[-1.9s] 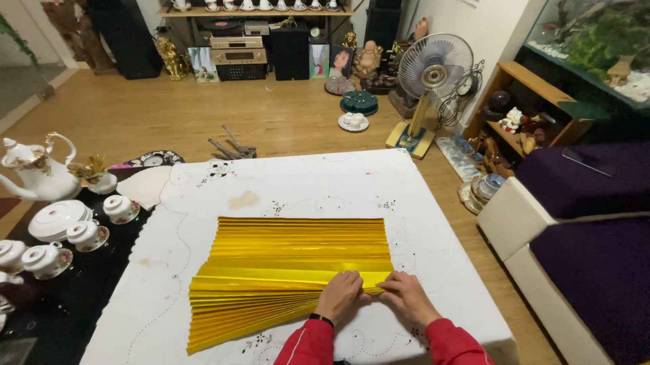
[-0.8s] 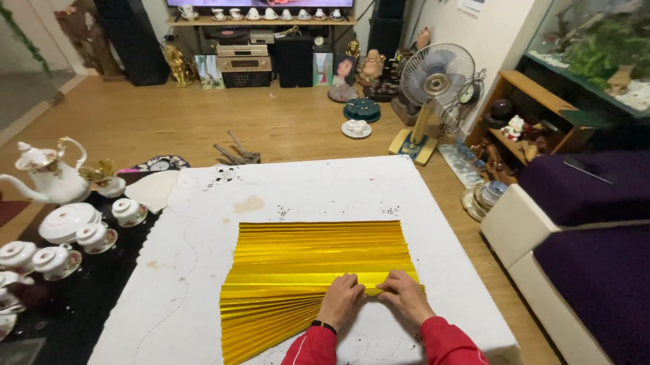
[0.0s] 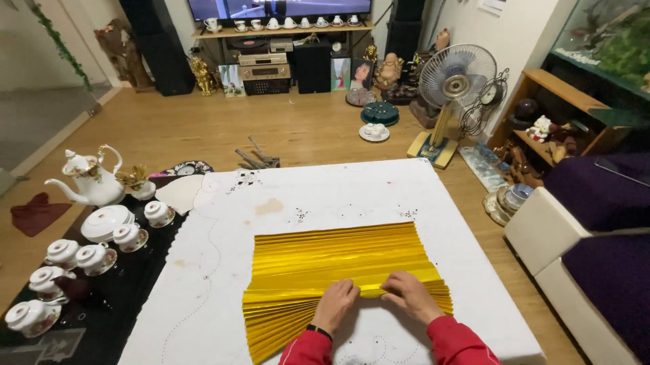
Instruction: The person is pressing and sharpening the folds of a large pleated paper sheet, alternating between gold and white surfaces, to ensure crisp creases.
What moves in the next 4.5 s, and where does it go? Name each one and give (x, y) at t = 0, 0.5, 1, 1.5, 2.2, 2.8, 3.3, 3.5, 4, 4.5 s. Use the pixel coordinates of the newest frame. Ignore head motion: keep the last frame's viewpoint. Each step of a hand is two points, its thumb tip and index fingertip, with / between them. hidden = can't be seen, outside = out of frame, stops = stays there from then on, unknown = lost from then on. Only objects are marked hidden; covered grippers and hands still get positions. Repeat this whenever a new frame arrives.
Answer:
pleated gold and white paper sheet: (342, 275) (342, 271) (350, 274) (353, 274) (359, 265) (356, 270) (348, 274) (347, 275) (343, 273) (340, 270)
left hand: (352, 296)/(357, 290) (336, 297)/(337, 292) (328, 303)/(326, 297) (321, 303)/(323, 288) (311, 306)/(307, 299) (315, 321)/(298, 313) (311, 310)/(303, 307) (315, 310)/(303, 308) (319, 323)/(301, 315) (318, 310)/(296, 313)
right hand: (381, 297)/(381, 289) (361, 296)/(362, 288) (358, 298)/(358, 290) (352, 296)/(351, 293) (342, 303)/(341, 294) (330, 311)/(330, 304) (333, 305)/(343, 305) (332, 309)/(341, 306) (359, 317)/(373, 303) (357, 300)/(371, 300)

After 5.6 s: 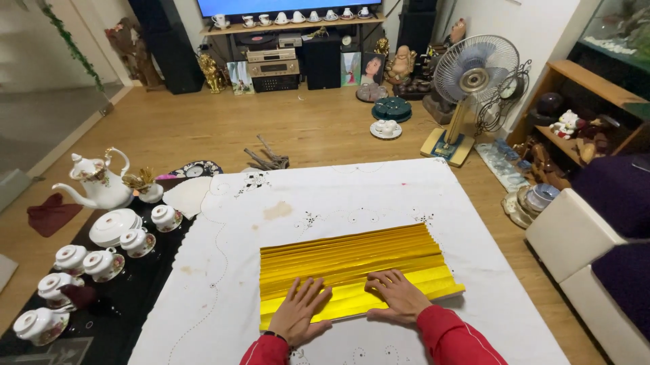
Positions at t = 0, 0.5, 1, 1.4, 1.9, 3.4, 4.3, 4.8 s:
left hand: (334, 323)/(334, 288) (373, 317)/(366, 282) (373, 321)/(362, 280) (375, 318)/(364, 279) (425, 275)/(406, 251) (311, 285)/(292, 267) (305, 284)/(292, 270) (324, 307)/(318, 287)
right hand: (365, 315)/(367, 291) (365, 301)/(365, 288) (373, 281)/(378, 260) (406, 271)/(415, 246) (409, 272)/(417, 246) (360, 282)/(367, 255) (340, 297)/(343, 266) (403, 281)/(403, 251)

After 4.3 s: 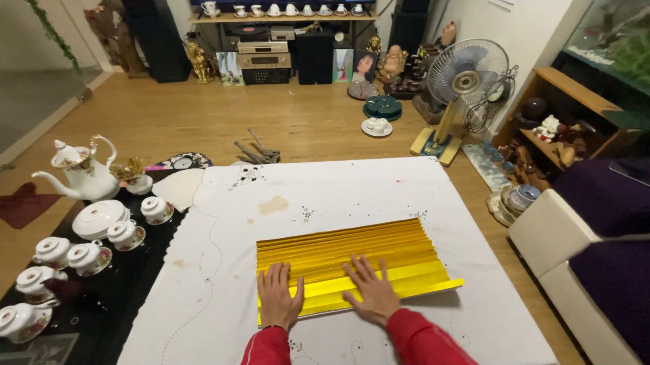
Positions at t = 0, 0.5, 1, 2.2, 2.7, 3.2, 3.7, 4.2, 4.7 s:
left hand: (302, 279)/(289, 265) (321, 303)/(316, 283) (331, 305)/(319, 301) (338, 313)/(333, 289) (333, 313)/(327, 308) (328, 314)/(309, 301) (324, 303)/(301, 300) (310, 289)/(300, 298) (291, 283)/(284, 299)
right hand: (340, 292)/(341, 262) (400, 277)/(399, 248) (412, 270)/(440, 261) (374, 298)/(361, 293) (370, 310)/(377, 299) (368, 303)/(379, 298) (365, 294)/(380, 295) (373, 278)/(381, 290) (372, 278)/(379, 289)

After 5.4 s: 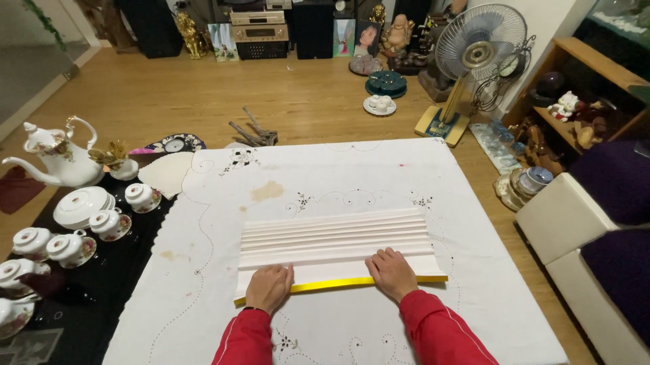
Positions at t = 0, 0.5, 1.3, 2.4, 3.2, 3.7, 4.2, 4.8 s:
left hand: (292, 269)/(281, 286) (290, 267)/(282, 279) (367, 280)/(358, 249) (343, 258)/(336, 235) (345, 253)/(338, 244) (405, 253)/(393, 238) (391, 240)/(382, 232) (396, 241)/(394, 235)
right hand: (369, 261)/(375, 270) (368, 261)/(375, 270) (364, 265)/(371, 269) (347, 254)/(343, 242) (391, 243)/(397, 228) (405, 239)/(414, 224) (410, 236)/(421, 221) (407, 237)/(412, 218)

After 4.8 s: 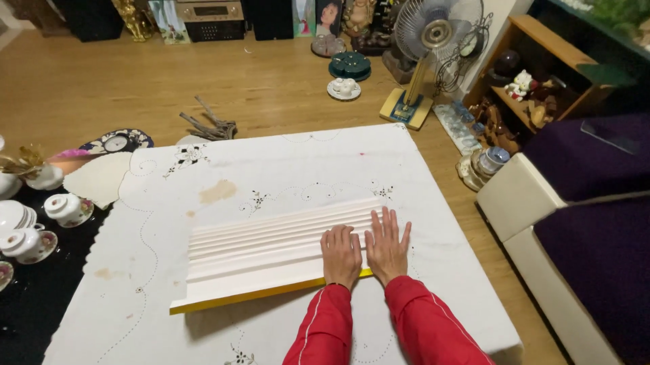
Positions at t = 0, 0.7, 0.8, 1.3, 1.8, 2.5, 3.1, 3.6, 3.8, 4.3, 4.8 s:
pleated gold and white paper sheet: (289, 254) (294, 250) (295, 249) (293, 251) (294, 249) (293, 249) (292, 248) (293, 249) (294, 249) (300, 247) (305, 232)
left hand: (355, 237)/(353, 230) (315, 263)/(313, 260) (285, 267)/(281, 272) (270, 278)/(267, 283) (264, 279)/(268, 269) (211, 273)/(215, 266) (218, 266)/(208, 250) (230, 268)/(211, 255) (267, 299)/(254, 283) (273, 285)/(258, 279) (299, 279)/(297, 269)
right hand: (365, 232)/(370, 211) (345, 233)/(353, 215) (345, 234)/(352, 214) (341, 235)/(345, 214) (264, 261)/(267, 235) (262, 262)/(267, 236) (256, 267)/(249, 243) (252, 266)/(255, 240) (254, 266)/(256, 241) (292, 289)/(293, 307) (297, 263)/(306, 283)

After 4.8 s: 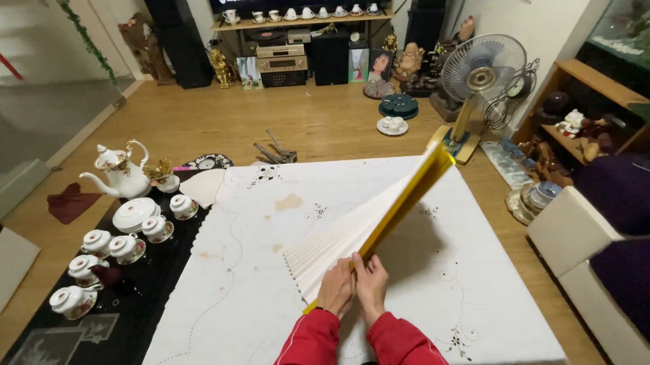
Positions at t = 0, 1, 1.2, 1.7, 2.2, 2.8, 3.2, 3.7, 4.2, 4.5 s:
pleated gold and white paper sheet: (364, 231) (351, 276) (352, 273) (351, 270) (350, 266) (349, 265) (347, 263) stops
left hand: (355, 272)/(354, 264) (340, 303)/(339, 294) (340, 300)/(339, 288) (343, 298)/(339, 283) (342, 294)/(338, 285) (323, 292)/(313, 286) (348, 295)/(347, 287) (361, 292)/(358, 286) (382, 286)/(374, 284) (381, 287)/(378, 283)
right hand: (357, 253)/(364, 269) (366, 302)/(362, 293) (360, 304)/(362, 290) (361, 299)/(363, 290) (365, 293)/(364, 287) (363, 291)/(367, 287) (361, 290)/(367, 288) (401, 293)/(402, 288) (409, 294)/(412, 287) (412, 288)/(415, 285)

